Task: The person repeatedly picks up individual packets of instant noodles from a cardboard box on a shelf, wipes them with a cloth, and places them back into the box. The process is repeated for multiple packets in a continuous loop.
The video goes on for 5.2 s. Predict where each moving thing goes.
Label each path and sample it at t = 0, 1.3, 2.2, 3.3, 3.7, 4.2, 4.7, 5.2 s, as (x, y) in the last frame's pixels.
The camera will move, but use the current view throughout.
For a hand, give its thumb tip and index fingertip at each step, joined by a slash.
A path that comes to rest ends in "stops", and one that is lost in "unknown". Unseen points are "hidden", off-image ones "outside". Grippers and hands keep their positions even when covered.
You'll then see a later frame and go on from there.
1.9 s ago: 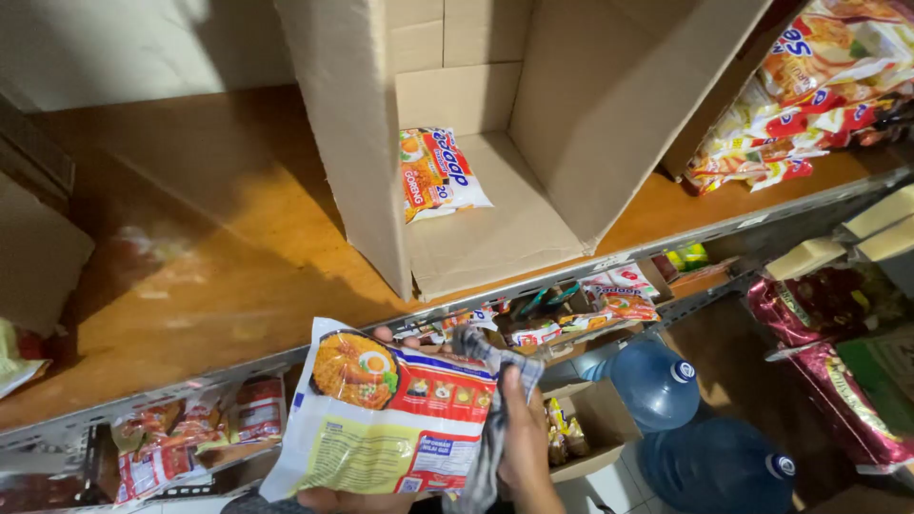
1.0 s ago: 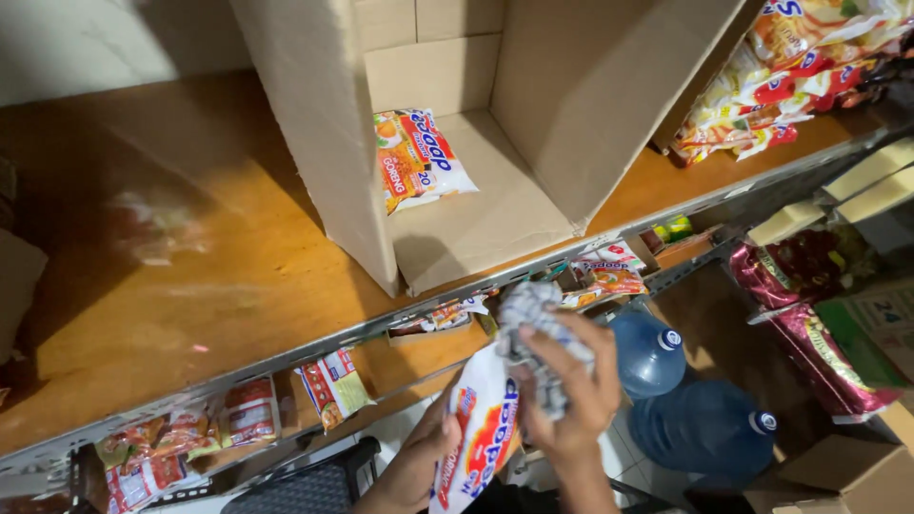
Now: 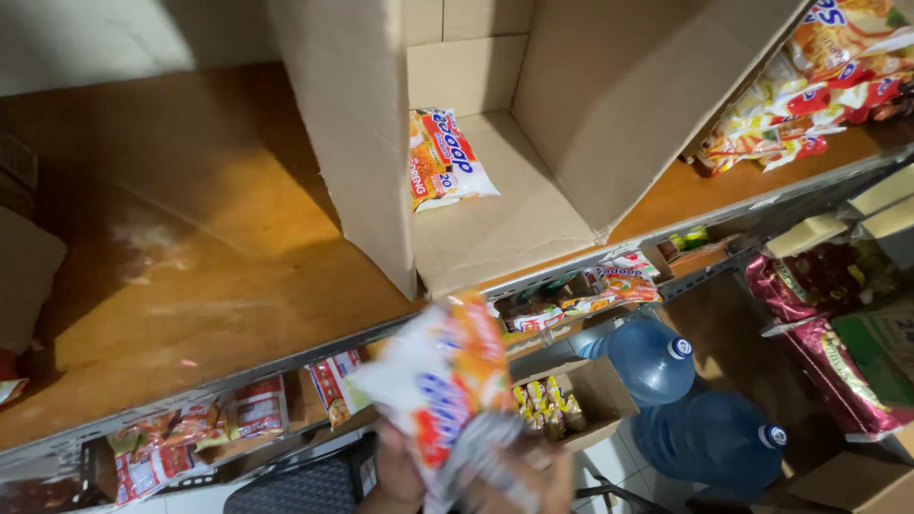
gray checkered cloth: (483, 454) (588, 356) (476, 474) (557, 407) (571, 473) (622, 413) (689, 437) (701, 465)
white and orange Mie Sedaap noodle packet: (440, 388) (506, 429) (418, 358) (491, 399) (547, 381) (588, 398) (662, 384) (640, 385)
left hand: (389, 424)/(428, 378) (474, 412)/(523, 392) (362, 394)/(405, 345) (442, 399)/(492, 388) (478, 393)/(438, 326) (564, 399)/(563, 352) (638, 402)/(617, 349) (610, 405)/(604, 360)
right hand: (513, 451)/(536, 437) (554, 368)/(573, 338) (455, 512)/(462, 474) (544, 410)/(558, 387) (562, 430)/(570, 393) (600, 420)/(615, 396) (667, 444)/(678, 423) (679, 470)/(696, 446)

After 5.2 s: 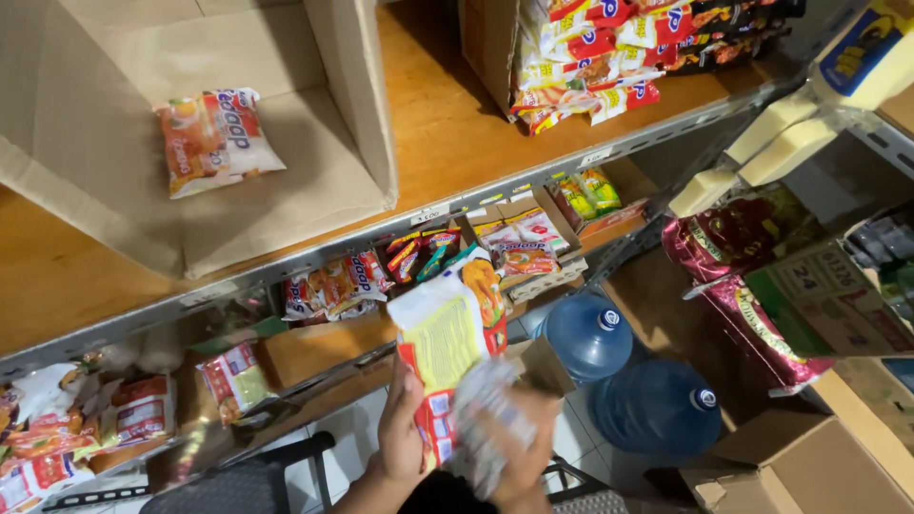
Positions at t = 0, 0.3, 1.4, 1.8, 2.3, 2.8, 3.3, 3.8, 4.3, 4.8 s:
gray checkered cloth: (486, 421) (497, 453) (415, 441) (510, 364) (496, 393) (491, 392) (487, 394) (469, 404) (467, 396) (374, 404)
white and orange Mie Sedaap noodle packet: (450, 350) (437, 369) (427, 331) (437, 350) (298, 285) (283, 89) (278, 99) (277, 106) (266, 106) (196, 124)
left hand: (407, 373)/(422, 330) (381, 405)/(417, 354) (384, 344)/(434, 321) (407, 362)/(450, 330) (286, 320)/(260, 274) (257, 83)/(223, 55) (269, 93)/(219, 56) (274, 120)/(235, 68) (286, 113)/(264, 65) (188, 399)/(195, 369)
right hand: (467, 428)/(478, 402) (544, 398)/(518, 363) (414, 460)/(393, 441) (483, 383)/(499, 361) (490, 385)/(495, 361) (476, 400)/(482, 378) (475, 404)/(477, 376) (455, 418)/(455, 394) (458, 415)/(454, 393) (357, 419)/(366, 376)

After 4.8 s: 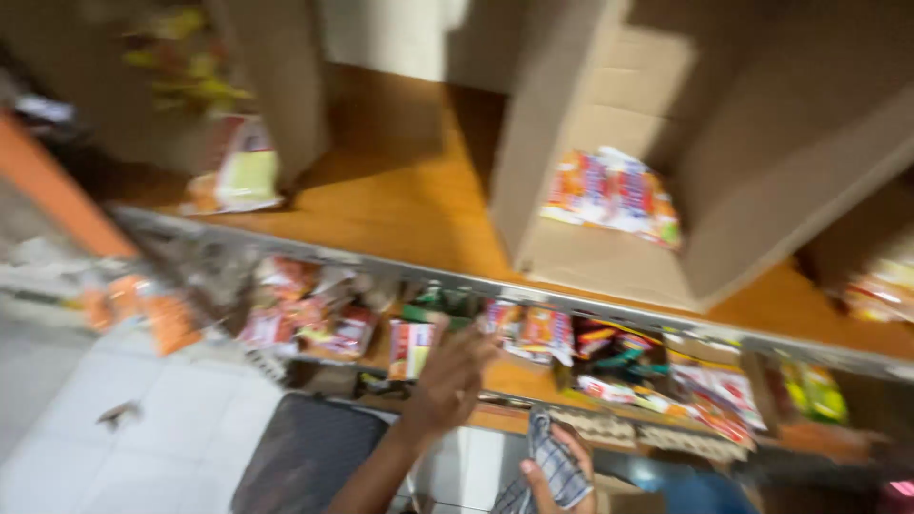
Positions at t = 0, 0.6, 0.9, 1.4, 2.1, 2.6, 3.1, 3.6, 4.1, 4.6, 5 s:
gray checkered cloth: (551, 464) (466, 428) (494, 437) (522, 351) (435, 451) (430, 441) (431, 450) (461, 431) (425, 458) (468, 445) (475, 437)
white and orange Mie Sedaap noodle packet: (237, 168) (263, 153) (221, 213) (448, 400) (468, 366) (428, 348) (438, 352) (472, 368) (461, 377) (484, 396) (478, 384)
left hand: (474, 366)/(498, 350) (302, 191)/(240, 136) (228, 242)/(199, 196) (397, 421)/(449, 386) (416, 378)/(461, 369) (381, 347)/(440, 337) (392, 377)/(449, 371) (436, 402)/(463, 356) (430, 386)/(465, 389) (445, 419)/(462, 377) (441, 404)/(473, 388)
right hand: (529, 465)/(557, 435) (452, 419)/(462, 387) (490, 419)/(501, 392) (499, 359)/(514, 338) (411, 468)/(408, 445) (425, 445)/(437, 418) (425, 464)/(429, 427) (448, 451)/(453, 409) (419, 468)/(421, 440) (443, 446)/(458, 424) (447, 442)/(472, 416)

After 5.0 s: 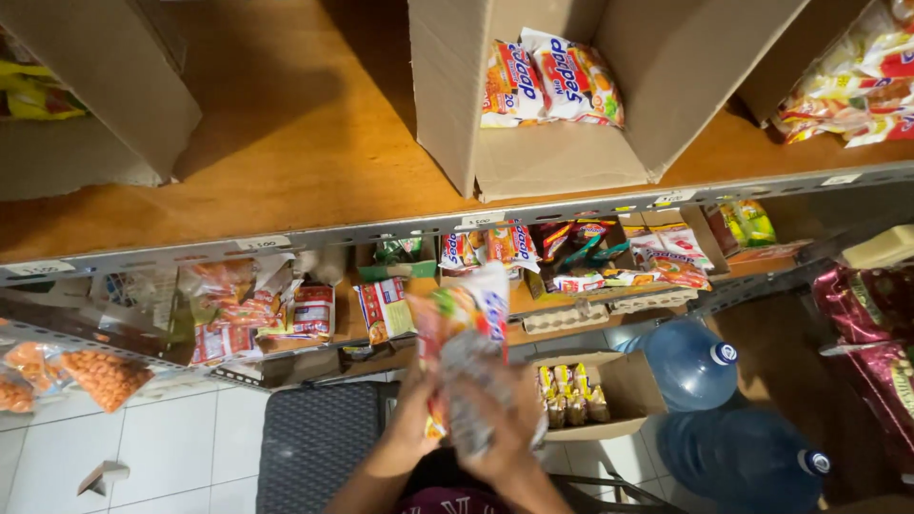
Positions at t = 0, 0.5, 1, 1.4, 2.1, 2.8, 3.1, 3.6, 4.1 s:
gray checkered cloth: (476, 388) (463, 430) (515, 415) (458, 421) (506, 302) (445, 388) (476, 360) (496, 341) (502, 348)
white and orange Mie Sedaap noodle packet: (460, 331) (437, 321) (456, 333) (471, 341) (450, 378) (393, 340) (378, 346) (450, 379) (436, 359)
left hand: (429, 366)/(455, 336) (396, 369)/(435, 335) (396, 332)/(409, 301) (448, 346)/(461, 305) (417, 361)/(458, 340) (365, 364)/(399, 327) (334, 365)/(363, 317) (415, 370)/(461, 345) (390, 365)/(435, 347)
right hand: (449, 403)/(466, 371) (447, 445)/(447, 425) (508, 410)/(514, 359) (453, 427)/(443, 409) (487, 308)/(496, 286) (429, 413)/(431, 385) (466, 356)/(473, 338) (468, 355)/(471, 327) (483, 352)/(489, 325)

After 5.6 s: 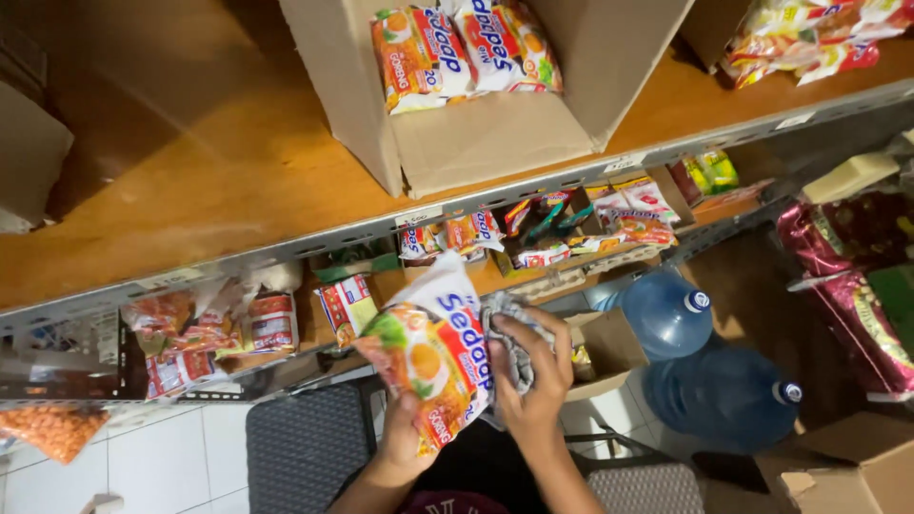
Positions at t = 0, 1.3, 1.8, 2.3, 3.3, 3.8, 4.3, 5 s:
gray checkered cloth: (514, 343) (637, 363) (668, 357) (675, 362) (685, 383) (628, 292) (669, 348) (692, 329)
white and orange Mie Sedaap noodle packet: (431, 354) (586, 114) (449, 60) (525, 36) stops
white and orange Mie Sedaap noodle packet: (473, 231) (473, 231) (473, 231) (473, 231) (472, 243) (560, 330) (630, 326) (634, 315)
left hand: (409, 389)/(429, 341) (514, 177)/(469, 114) (413, 36)/outside (489, 141)/(496, 104) (454, 247)/(452, 231) (516, 339)/(534, 333) (595, 358)/(606, 356) (584, 327)/(599, 309)
right hand: (489, 348)/(497, 326) (621, 353)/(631, 335) (655, 355)/(661, 336) (657, 358)/(665, 337) (670, 380)/(681, 360) (612, 301)/(624, 275) (647, 352)/(665, 333) (671, 332)/(686, 314)

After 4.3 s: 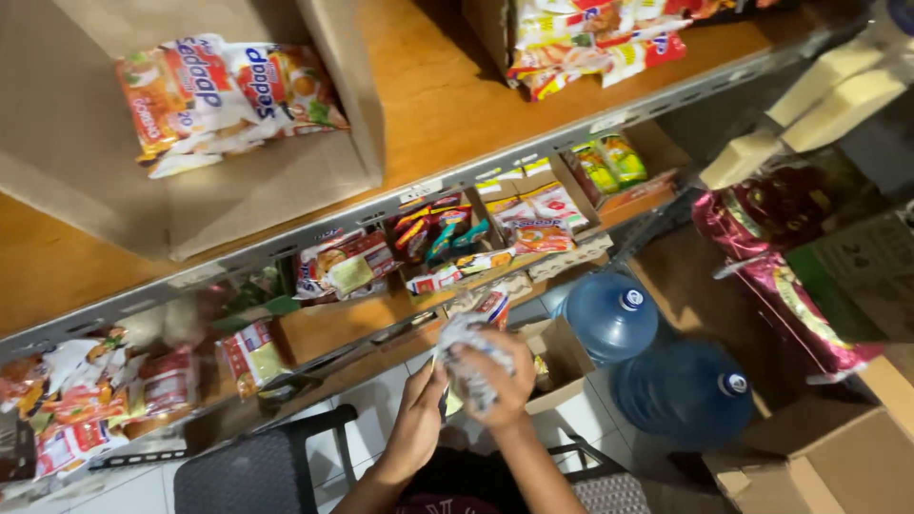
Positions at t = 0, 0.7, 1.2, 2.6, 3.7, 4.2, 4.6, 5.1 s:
gray checkered cloth: (471, 360) (499, 336) (514, 391) (490, 362) (514, 346) (535, 343) (511, 370) (541, 385)
white and orange Mie Sedaap noodle packet: (471, 336) (448, 327) (455, 344) (466, 340) (434, 324) (481, 356) (467, 351) (503, 315)
left hand: (448, 372)/(466, 367) (411, 346)/(436, 323) (395, 346)/(420, 327) (435, 328)/(445, 287) (382, 332)/(395, 292) (438, 352)/(442, 304) (424, 351)/(435, 301) (430, 349)/(415, 293)
right hand: (456, 366)/(461, 346) (483, 341)/(487, 322) (515, 334)/(518, 310) (475, 363)/(478, 342) (486, 356)/(496, 330) (517, 352)/(526, 325) (478, 390)/(480, 372) (507, 369)/(536, 334)

